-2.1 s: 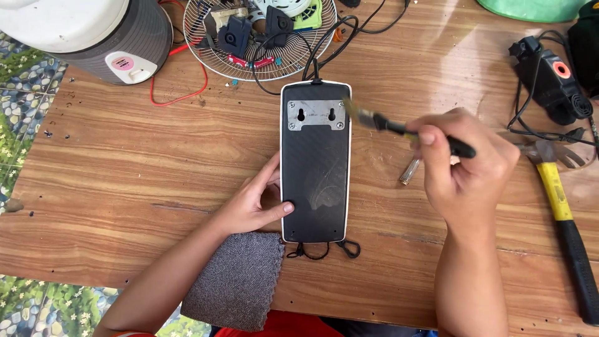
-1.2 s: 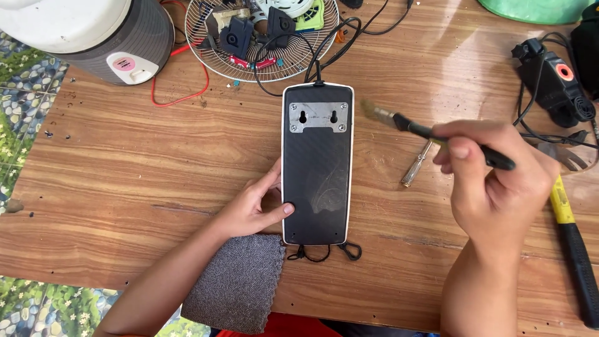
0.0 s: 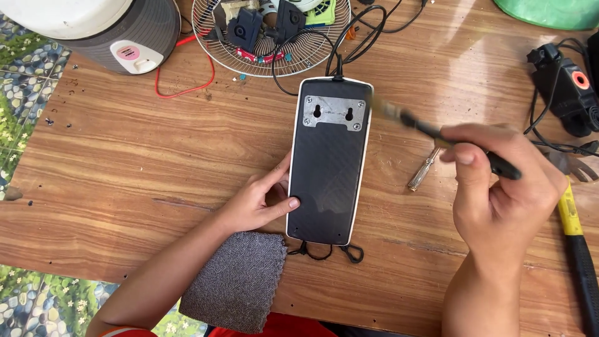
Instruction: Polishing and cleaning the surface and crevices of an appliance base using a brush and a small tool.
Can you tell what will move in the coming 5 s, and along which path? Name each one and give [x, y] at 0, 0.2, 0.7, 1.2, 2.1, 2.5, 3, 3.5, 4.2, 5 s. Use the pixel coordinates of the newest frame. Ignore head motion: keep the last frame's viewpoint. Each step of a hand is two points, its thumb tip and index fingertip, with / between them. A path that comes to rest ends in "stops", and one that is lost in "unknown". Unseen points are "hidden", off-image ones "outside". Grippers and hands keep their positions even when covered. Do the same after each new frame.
black-handled paintbrush: [438, 135] [434, 132] [430, 160] [443, 128] [432, 137] [457, 152] [417, 155] [407, 158] [390, 143] [382, 131]
right hand: [466, 137]/[446, 146] [462, 138]/[446, 140] [451, 140]/[435, 148] [475, 133]/[452, 134] [460, 143]/[437, 142] [489, 129]/[452, 143] [397, 143]/[380, 122] [392, 151]/[374, 128] [379, 131]/[375, 129] [378, 130]/[375, 128]

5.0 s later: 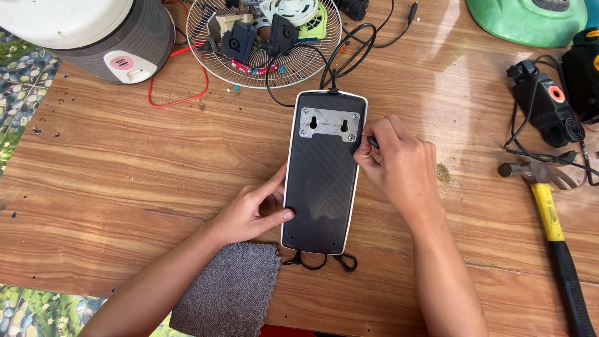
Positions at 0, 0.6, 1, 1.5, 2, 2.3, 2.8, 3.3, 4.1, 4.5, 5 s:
black-handled paintbrush: [375, 143] [388, 142] [388, 144] [395, 144] [382, 147] [382, 143] [407, 144] [382, 148] [390, 141] [473, 215] [482, 224]
right hand: [371, 141]/[368, 140] [374, 139]/[371, 137] [372, 147]/[370, 144] [378, 143]/[374, 141] [375, 145]/[373, 145] [378, 145]/[377, 145] [387, 142]/[385, 140] [372, 152]/[373, 144] [390, 148]/[385, 143] [462, 259]/[495, 310] [498, 328]/[495, 332]

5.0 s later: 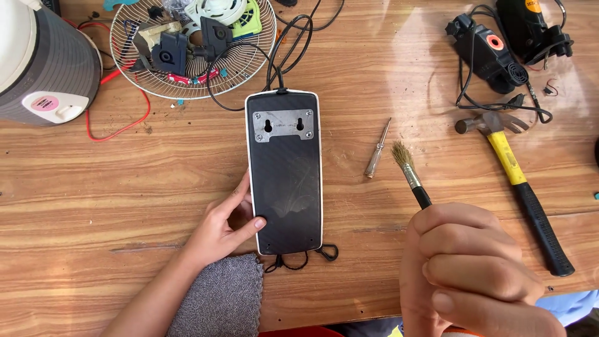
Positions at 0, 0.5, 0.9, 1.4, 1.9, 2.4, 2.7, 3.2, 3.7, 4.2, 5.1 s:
black and white appliance with metal mounting plate: [285, 172] [286, 172] [288, 174] [284, 182] [285, 182] [285, 185] [278, 194] [267, 200] [271, 193] [282, 187] [282, 183]
black-handled paintbrush: [422, 198] [418, 191] [334, 179] [297, 263] [297, 258] [284, 247] [315, 180] [334, 155] [345, 141] [342, 118] [312, 173]
left hand: [263, 221]/[252, 170] [263, 221]/[252, 170] [264, 222]/[250, 171] [259, 228]/[248, 173] [260, 227]/[249, 173] [262, 229]/[250, 175] [257, 235]/[244, 179] [249, 242]/[249, 192] [253, 240]/[244, 180] [258, 230]/[245, 176] [260, 225]/[247, 173]
right hand: [446, 302]/[450, 302] [422, 189]/[392, 186] [322, 210]/[323, 189] [309, 273]/[301, 256] [314, 267]/[298, 250] [295, 258]/[286, 240] [338, 176]/[333, 176] unknown

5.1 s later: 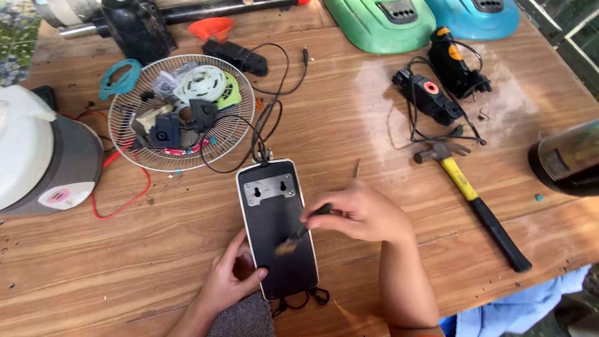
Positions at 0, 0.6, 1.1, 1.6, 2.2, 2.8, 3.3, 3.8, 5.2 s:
black and white appliance with metal mounting plate: [278, 229] [264, 223] [258, 226] [251, 228] [279, 227] [278, 230] [280, 227] stops
black-handled paintbrush: [303, 229] [332, 167] [334, 163] [338, 186] [297, 225] [309, 210] [300, 217] [309, 209] [333, 182]
right hand: [314, 214]/[307, 211] [335, 182]/[330, 163] [321, 189]/[334, 163] [335, 202]/[331, 182] [302, 226]/[296, 214] [326, 198]/[321, 194] [301, 207]/[308, 204] [317, 198]/[318, 195] [349, 189]/[347, 177]

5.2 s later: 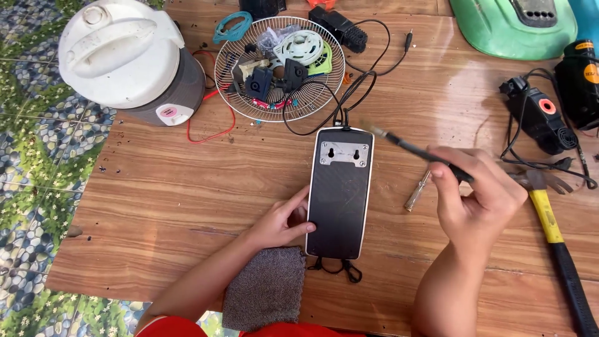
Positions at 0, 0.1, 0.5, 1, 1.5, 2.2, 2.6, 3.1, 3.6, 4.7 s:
black and white appliance with metal mounting plate: [339, 194] [338, 185] [342, 182] [353, 187] stops
black-handled paintbrush: [419, 153] [378, 180] [394, 162] [400, 194] [374, 175] [389, 173] [369, 175] [397, 154] [399, 175] [398, 174]
left hand: [312, 228]/[311, 187] [314, 218]/[312, 178] [335, 180]/[312, 124] [356, 138]/[361, 116] [347, 130]/[355, 121] [350, 128]/[355, 121] [347, 126]/[354, 119] [350, 127]/[360, 116] stops
right hand: [437, 162]/[435, 152] [402, 188]/[396, 175] [410, 159]/[409, 159] [429, 181]/[415, 173] [388, 174]/[384, 172] [413, 185]/[408, 172] [381, 174]/[376, 174] [420, 157]/[409, 151] [440, 169]/[419, 169] [404, 172]/[406, 169]

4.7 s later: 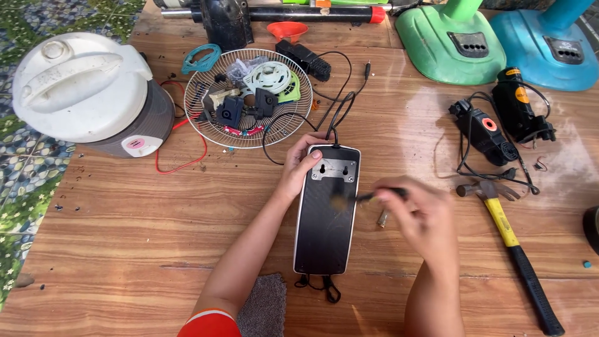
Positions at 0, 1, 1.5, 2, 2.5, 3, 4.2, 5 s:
black-handled paintbrush: [369, 197] [380, 203] [363, 198] [362, 237] [357, 211] [344, 223] [340, 232] [337, 228]
right hand: [374, 195]/[375, 192] [392, 215]/[392, 201] [368, 207]/[369, 196] [381, 256]/[375, 236] [372, 228]/[370, 209] [345, 226]/[348, 218] [346, 238]/[348, 232] [336, 230]/[342, 219]

